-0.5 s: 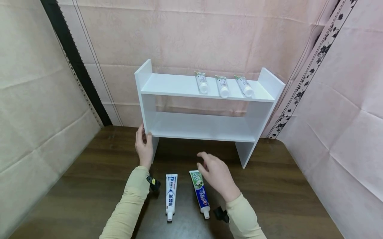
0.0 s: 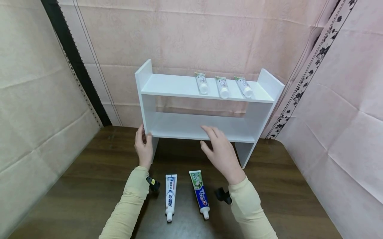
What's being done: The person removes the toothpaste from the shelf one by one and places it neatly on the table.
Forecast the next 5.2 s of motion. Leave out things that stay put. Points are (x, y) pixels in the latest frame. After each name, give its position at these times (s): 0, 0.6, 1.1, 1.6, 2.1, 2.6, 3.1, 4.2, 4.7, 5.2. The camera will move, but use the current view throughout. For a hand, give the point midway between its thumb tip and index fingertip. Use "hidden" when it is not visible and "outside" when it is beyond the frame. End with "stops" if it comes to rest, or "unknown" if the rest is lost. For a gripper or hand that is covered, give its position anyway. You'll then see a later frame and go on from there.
white toothpaste tube with green end: (202, 84) (202, 84) (202, 84) (202, 84) (200, 85) (198, 86) (198, 86) (202, 91) (204, 96) (207, 102)
right hand: (199, 134) (201, 109) (198, 94) (198, 93) (198, 93) (198, 91) (196, 91) (202, 101) (205, 107) (208, 115)

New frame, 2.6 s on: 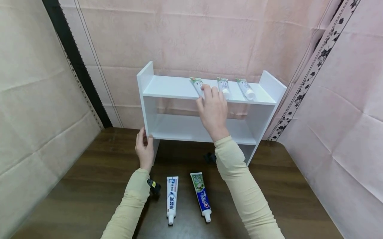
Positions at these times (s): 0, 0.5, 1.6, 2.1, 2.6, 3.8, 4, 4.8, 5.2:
white toothpaste tube with green end: (199, 88) (200, 88) (204, 93) (206, 98) (210, 104) (214, 115) (216, 118) (215, 146) (216, 156)
right hand: (200, 93) (198, 93) (204, 103) (207, 109) (210, 117) (214, 130) (216, 133) (217, 155) (220, 161)

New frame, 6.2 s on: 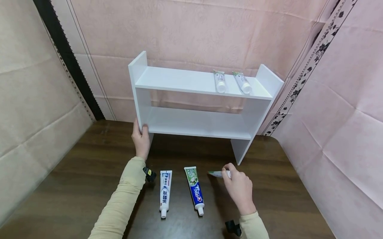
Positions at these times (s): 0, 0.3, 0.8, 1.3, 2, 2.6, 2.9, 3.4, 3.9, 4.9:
white toothpaste tube with green end: (221, 174) (222, 176) (219, 177) (218, 181) (217, 183) stops
right hand: (223, 170) (221, 174) (218, 179) (216, 186) (215, 191) (216, 191) (215, 188) (216, 167) (212, 148) (214, 94)

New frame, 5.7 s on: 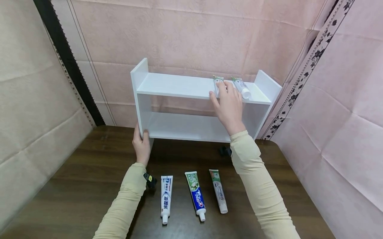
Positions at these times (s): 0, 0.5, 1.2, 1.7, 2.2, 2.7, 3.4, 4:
white toothpaste tube with green end: (218, 85) (219, 87) (220, 88) (222, 89) (223, 90) (223, 90) (226, 94) (228, 100)
right hand: (212, 88) (215, 91) (219, 94) (221, 96) (223, 98) (223, 102) (227, 106) (229, 114)

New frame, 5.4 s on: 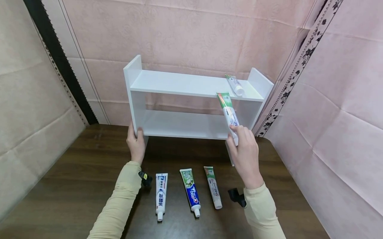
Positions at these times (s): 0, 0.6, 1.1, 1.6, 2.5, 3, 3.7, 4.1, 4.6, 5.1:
white toothpaste tube with green end: (230, 115) (238, 128) (235, 144) (233, 156) (234, 177) (234, 180) (230, 183) (230, 185) (230, 188) (231, 189)
right hand: (229, 131) (238, 142) (239, 151) (238, 163) (237, 174) (234, 181) (230, 191) stops

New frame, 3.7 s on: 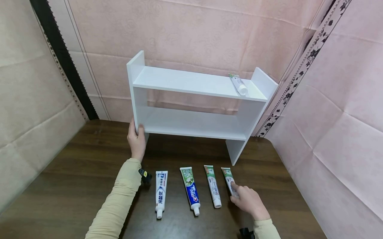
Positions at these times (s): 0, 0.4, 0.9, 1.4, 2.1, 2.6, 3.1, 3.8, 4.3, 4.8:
right hand: (230, 191) (230, 193) (231, 193) (231, 193) (231, 191) (231, 165) (236, 142) (247, 99) (238, 88) (238, 91)

